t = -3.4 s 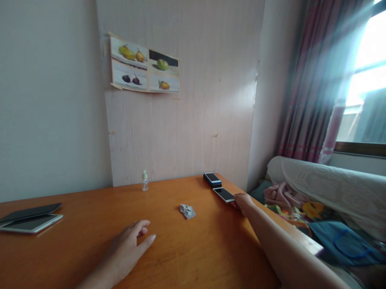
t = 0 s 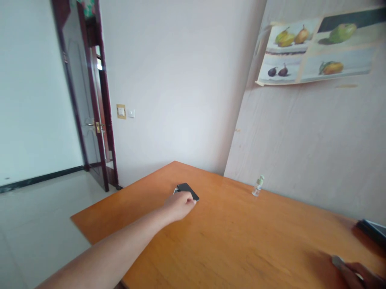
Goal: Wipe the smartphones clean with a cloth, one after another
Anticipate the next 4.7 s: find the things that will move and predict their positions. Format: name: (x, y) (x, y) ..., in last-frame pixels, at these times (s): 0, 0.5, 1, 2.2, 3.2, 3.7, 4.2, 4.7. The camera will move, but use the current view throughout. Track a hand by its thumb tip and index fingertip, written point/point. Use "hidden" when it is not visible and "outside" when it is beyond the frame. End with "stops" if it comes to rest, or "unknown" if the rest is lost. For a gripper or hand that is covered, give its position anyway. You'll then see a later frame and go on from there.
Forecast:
black smartphone: (188, 192) (197, 201) (198, 203) (286, 256) (281, 253) (281, 253) (287, 255) (298, 263)
small grey cloth: hidden hidden hidden (355, 268) (356, 269) (355, 271) (349, 266) (335, 271)
left hand: (195, 203)/(191, 203) (204, 211)/(203, 202) (205, 209)/(199, 197) (286, 250)/(271, 237) (263, 232)/(258, 235) (267, 233)/(261, 238) (302, 282)/(288, 248) outside/(290, 247)

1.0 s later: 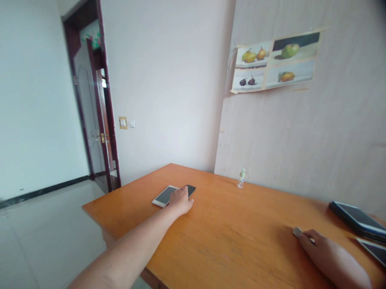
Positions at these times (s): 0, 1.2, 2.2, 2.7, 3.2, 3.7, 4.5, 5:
black smartphone: (186, 193) (254, 230) (252, 229) (252, 229) (256, 229) (264, 234) (264, 232) (267, 234)
small grey cloth: hidden (303, 232) (305, 233) (304, 235) (299, 231) (284, 233) (262, 231) hidden
left hand: (192, 199)/(188, 190) (254, 225)/(244, 217) (238, 213)/(235, 217) (240, 213)/(237, 218) (263, 246)/(256, 223) (261, 251)/(257, 221) (261, 252)/(255, 219) (264, 254)/(255, 216)

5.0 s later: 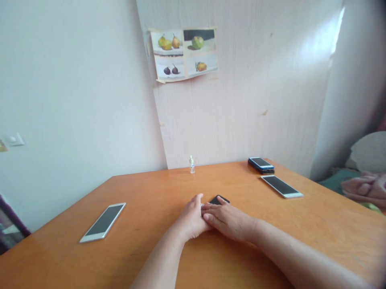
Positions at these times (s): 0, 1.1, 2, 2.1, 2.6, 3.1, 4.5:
right hand: (208, 215)/(201, 219) (220, 209)/(215, 210) (227, 210)/(222, 206) (226, 212)/(220, 207) (222, 213)/(217, 210) (216, 211)/(212, 209) (219, 202)/(215, 196)

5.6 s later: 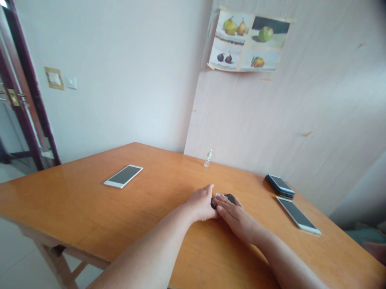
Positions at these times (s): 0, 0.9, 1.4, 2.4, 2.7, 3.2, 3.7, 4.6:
small grey cloth: (217, 197) (233, 199) (233, 202) (226, 203) hidden hidden hidden (227, 194)
left hand: (219, 214)/(214, 186) (220, 217)/(216, 189) (219, 216)/(216, 196) (222, 216)/(216, 201) (221, 217)/(216, 200) (222, 218)/(217, 198) (221, 217)/(217, 198) (221, 215)/(216, 189)
right hand: (221, 208)/(214, 200) (230, 208)/(225, 205) (229, 211)/(224, 211) (227, 210)/(222, 214) (232, 204)/(229, 208) (231, 205)/(229, 211) (230, 203)/(225, 204) (226, 203)/(220, 198)

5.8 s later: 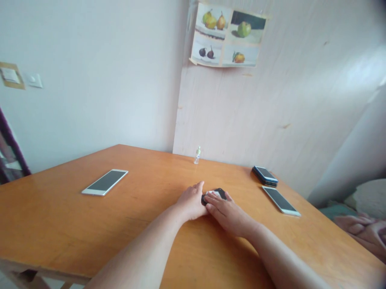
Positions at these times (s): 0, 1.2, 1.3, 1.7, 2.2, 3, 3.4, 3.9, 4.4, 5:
small grey cloth: (213, 193) (221, 189) (222, 189) (220, 187) (223, 186) (214, 192) (215, 193) (220, 194) (227, 194) (229, 193)
left hand: (210, 208)/(204, 182) (209, 209)/(205, 185) (209, 209)/(204, 185) (209, 208)/(202, 182) (208, 208)/(202, 181) (207, 206)/(202, 180) (205, 207)/(202, 181) (209, 209)/(205, 188) (209, 208)/(209, 197) (212, 196)/(211, 201)
right hand: (210, 205)/(204, 198) (216, 199)/(212, 198) (217, 198)/(214, 197) (215, 194)/(210, 192) (215, 194)/(211, 192) (209, 200)/(201, 198) (208, 205)/(201, 203) (215, 206)/(211, 207) (229, 194)/(224, 194) (230, 184)/(229, 187)

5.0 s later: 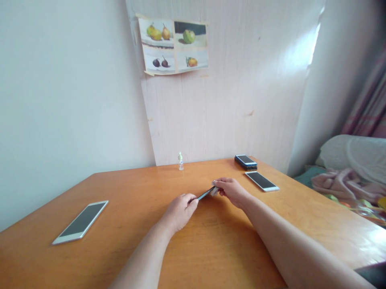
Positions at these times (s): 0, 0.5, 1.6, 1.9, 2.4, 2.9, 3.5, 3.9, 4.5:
small grey cloth: (215, 191) (214, 190) (200, 204) (213, 193) (215, 192) (217, 191) (210, 193) (217, 191) (215, 192)
right hand: (214, 182)/(214, 185) (213, 182)/(214, 183) (202, 194)/(199, 197) (210, 186)/(208, 190) (212, 184)/(210, 189) (214, 182)/(213, 186) (209, 187)/(206, 191) (214, 182)/(212, 187) (212, 183)/(210, 188)

